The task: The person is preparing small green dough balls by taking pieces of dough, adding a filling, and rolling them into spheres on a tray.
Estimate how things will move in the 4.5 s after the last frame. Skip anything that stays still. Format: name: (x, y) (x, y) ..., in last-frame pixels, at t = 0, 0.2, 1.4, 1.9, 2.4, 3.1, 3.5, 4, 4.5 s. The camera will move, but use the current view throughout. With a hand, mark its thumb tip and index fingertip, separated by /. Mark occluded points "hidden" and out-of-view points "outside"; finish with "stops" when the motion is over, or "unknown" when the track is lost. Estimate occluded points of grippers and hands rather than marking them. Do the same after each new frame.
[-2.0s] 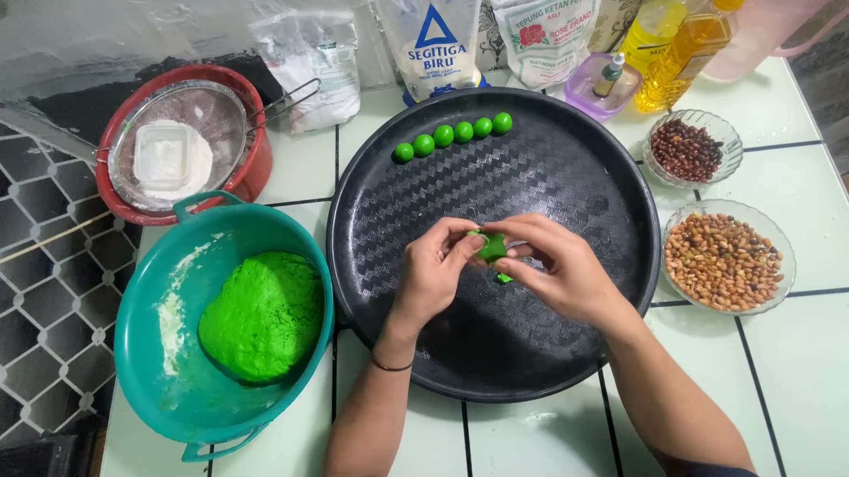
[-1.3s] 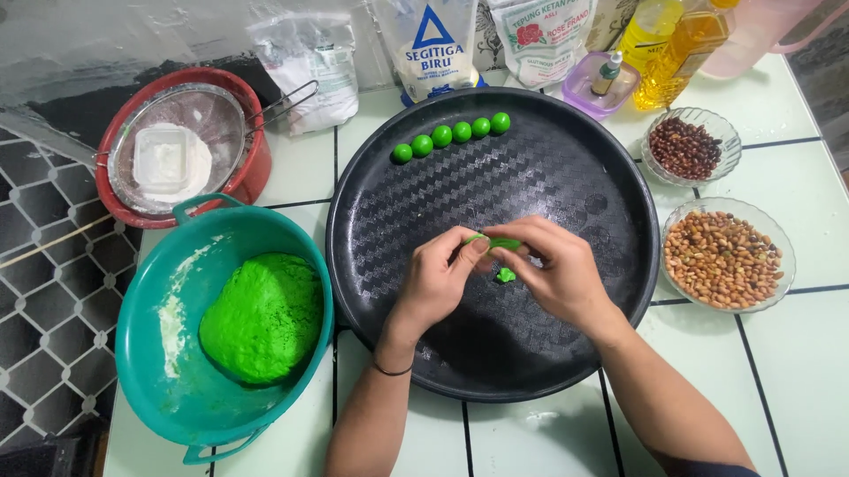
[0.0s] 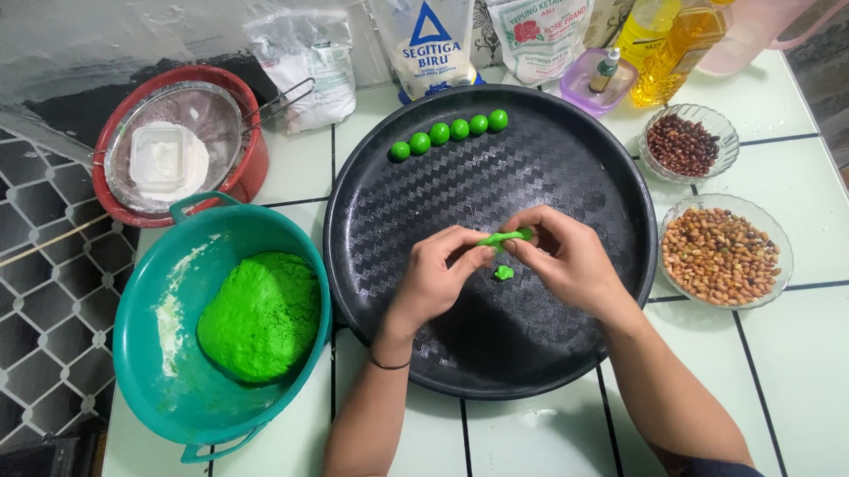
left hand: (493, 245)/(497, 243) (486, 242)/(493, 243) (473, 250)/(474, 237) (496, 254)/(489, 224) (483, 245)/(482, 232) (478, 241)/(474, 224) (495, 246)/(492, 229) (496, 251)/(491, 234) (500, 251)/(495, 247)
right hand: (511, 247)/(507, 229) (502, 246)/(494, 229) (524, 224)/(520, 207) (508, 241)/(501, 222) (512, 240)/(510, 225) (495, 256)/(492, 220) (506, 244)/(494, 234) (510, 248)/(497, 231) (504, 255)/(495, 236)

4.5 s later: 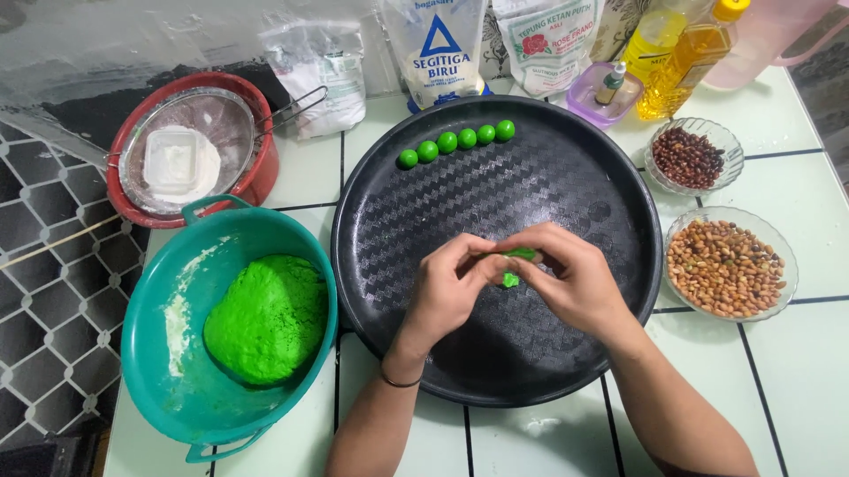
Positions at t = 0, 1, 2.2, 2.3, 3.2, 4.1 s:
small piece of green dough: (517, 254) (504, 246) (501, 253) stops
left hand: (506, 258)/(501, 254) (480, 252)/(482, 232) (508, 282)/(492, 237) (509, 269)/(494, 245) (505, 264)/(497, 256) (502, 267)/(497, 260)
right hand: (510, 262)/(501, 243) (535, 249)/(520, 230) (516, 261)/(509, 232) (509, 271)/(504, 237) (508, 270)/(501, 239) (510, 263)/(500, 253)

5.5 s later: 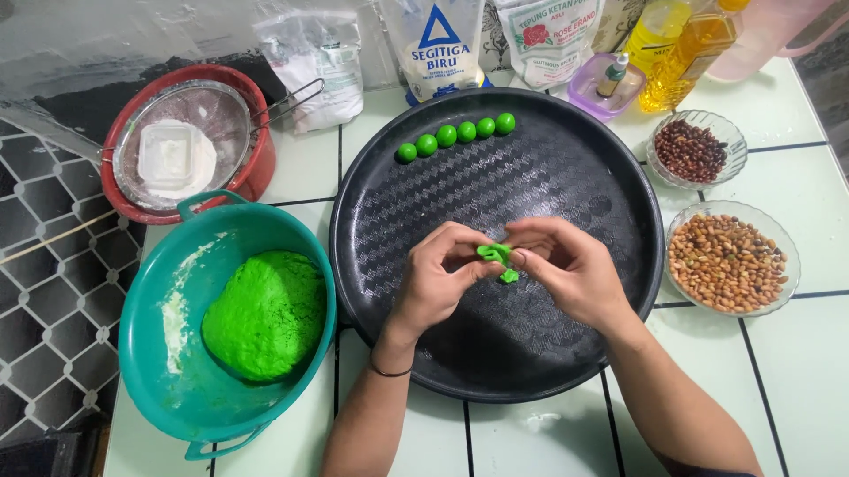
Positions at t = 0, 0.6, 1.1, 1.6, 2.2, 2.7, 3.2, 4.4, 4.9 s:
left hand: (500, 267)/(491, 241) (507, 265)/(500, 233) (499, 249)/(495, 249) (496, 250)/(492, 250) (477, 250)/(477, 239) (503, 264)/(499, 230) (501, 274)/(493, 242) (503, 250)/(509, 259) (510, 263)/(504, 266)
right hand: (514, 256)/(508, 227) (507, 260)/(497, 235) (507, 267)/(502, 238) (512, 252)/(501, 233) (540, 237)/(534, 224) (516, 252)/(514, 223) (507, 256)/(500, 234) (509, 261)/(504, 239) (515, 248)/(496, 241)

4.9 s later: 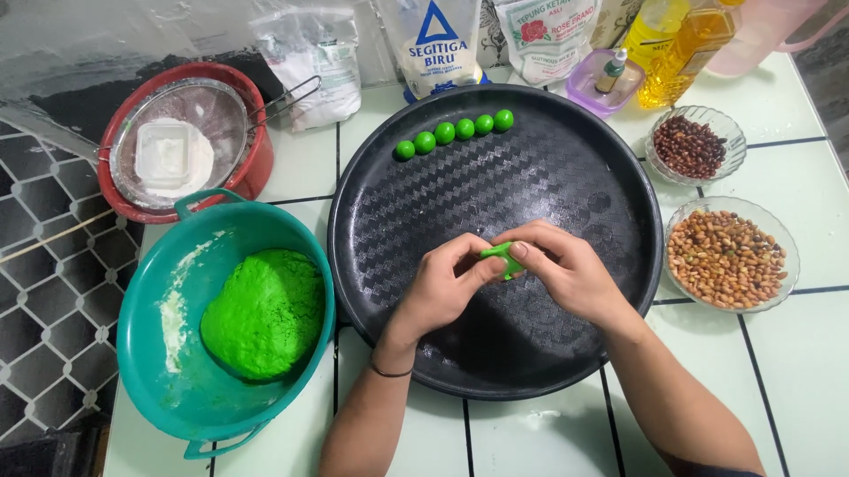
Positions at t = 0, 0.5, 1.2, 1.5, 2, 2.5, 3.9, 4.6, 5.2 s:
small piece of green dough: (501, 254) (502, 249) (492, 283) (474, 286) hidden hidden hidden hidden hidden
left hand: (509, 260)/(503, 263) (498, 257)/(498, 251) (435, 239)/(483, 224) (416, 235)/(481, 205) (425, 309)/(459, 204) (441, 233)/(506, 193) (434, 229)/(506, 174) (449, 208)/(501, 165) (426, 204)/(485, 160)
right hand: (515, 244)/(495, 238) (521, 249)/(509, 231) (479, 289)/(479, 268) (486, 318)/(481, 266) (423, 355)/(405, 255) (410, 376)/(403, 269) (444, 319)/(429, 259) (444, 299)/(428, 243) (454, 272)/(435, 217)

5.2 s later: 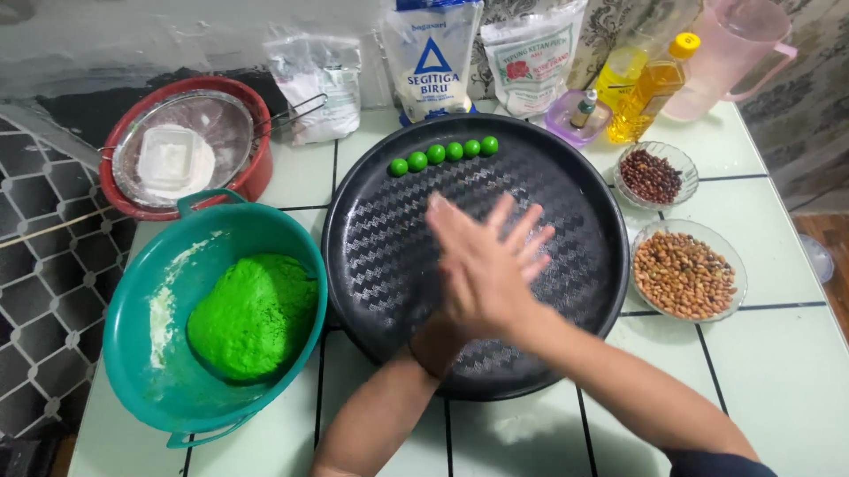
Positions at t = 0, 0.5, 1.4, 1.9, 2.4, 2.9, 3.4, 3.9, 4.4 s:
left hand: (421, 207)/(475, 172) (406, 202)/(468, 169) (433, 215)/(485, 184) (422, 215)/(491, 195) (421, 222)/(492, 193) (415, 207)/(482, 187) (431, 226)/(495, 194) (385, 214)/(456, 176) (430, 228)/(491, 197)
right hand: (446, 264)/(431, 213) (438, 287)/(425, 243) (438, 289)/(422, 247) (454, 257)/(444, 213) (437, 297)/(424, 252) (460, 259)/(446, 216) (437, 299)/(423, 255) (445, 280)/(426, 240) (441, 283)/(423, 244)

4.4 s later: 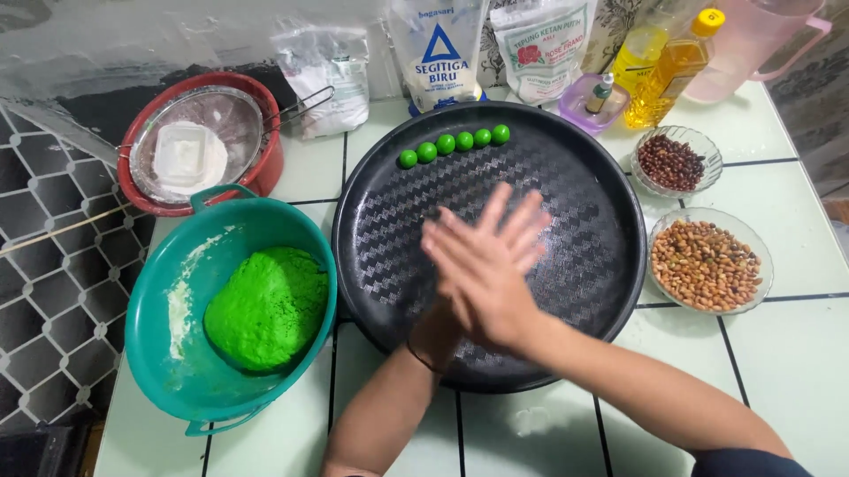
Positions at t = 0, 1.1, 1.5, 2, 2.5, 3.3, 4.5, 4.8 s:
left hand: (439, 220)/(501, 187) (417, 203)/(485, 169) (437, 207)/(501, 178) (443, 229)/(491, 178) (408, 206)/(477, 167) (445, 202)/(503, 177) (417, 213)/(485, 170) (427, 211)/(493, 179)
right hand: (449, 275)/(431, 236) (454, 278)/(438, 236) (477, 257)/(465, 215) (456, 267)/(440, 219) (462, 250)/(448, 210) (460, 259)/(447, 213) (490, 271)/(483, 230) (484, 275)/(479, 246)

